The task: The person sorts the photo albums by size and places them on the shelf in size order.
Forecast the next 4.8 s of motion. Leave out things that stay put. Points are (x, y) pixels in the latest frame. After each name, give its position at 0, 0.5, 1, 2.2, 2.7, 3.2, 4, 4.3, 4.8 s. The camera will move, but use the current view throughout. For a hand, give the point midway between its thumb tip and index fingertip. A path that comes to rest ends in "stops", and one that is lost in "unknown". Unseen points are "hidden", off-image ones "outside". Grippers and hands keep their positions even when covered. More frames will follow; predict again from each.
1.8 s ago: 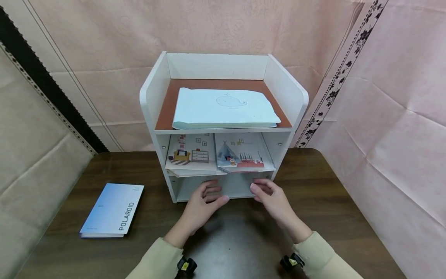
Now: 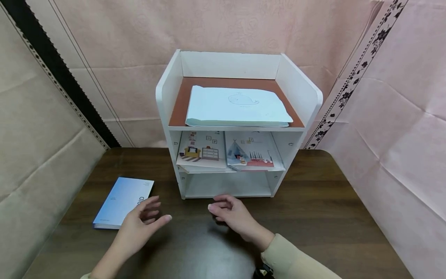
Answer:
blue Polaroid photo album: (125, 202) (125, 202) (127, 202) (142, 200) (142, 202) (142, 208) (158, 227) (172, 227) (195, 219)
left hand: (163, 205) (133, 196) (118, 195) (124, 203) (125, 207) (127, 211) (140, 228) (154, 227) (178, 215)
right hand: (210, 203) (185, 204) (163, 207) (157, 207) (159, 209) (157, 215) (172, 223) (184, 220) (205, 214)

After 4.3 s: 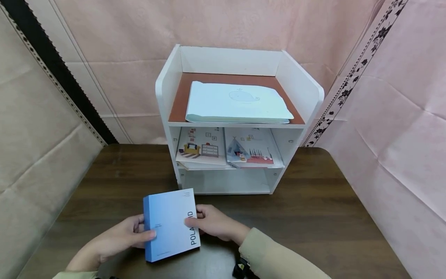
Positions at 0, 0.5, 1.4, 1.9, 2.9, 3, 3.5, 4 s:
blue Polaroid photo album: (171, 224) (194, 216) (215, 200) (215, 195) (210, 185) (210, 185) (210, 186) (207, 183)
left hand: (153, 224) (177, 212) (199, 203) (198, 205) (192, 192) (192, 192) (192, 196) (187, 193)
right hand: (183, 217) (204, 211) (225, 198) (226, 192) (221, 192) (221, 192) (221, 194) (218, 194)

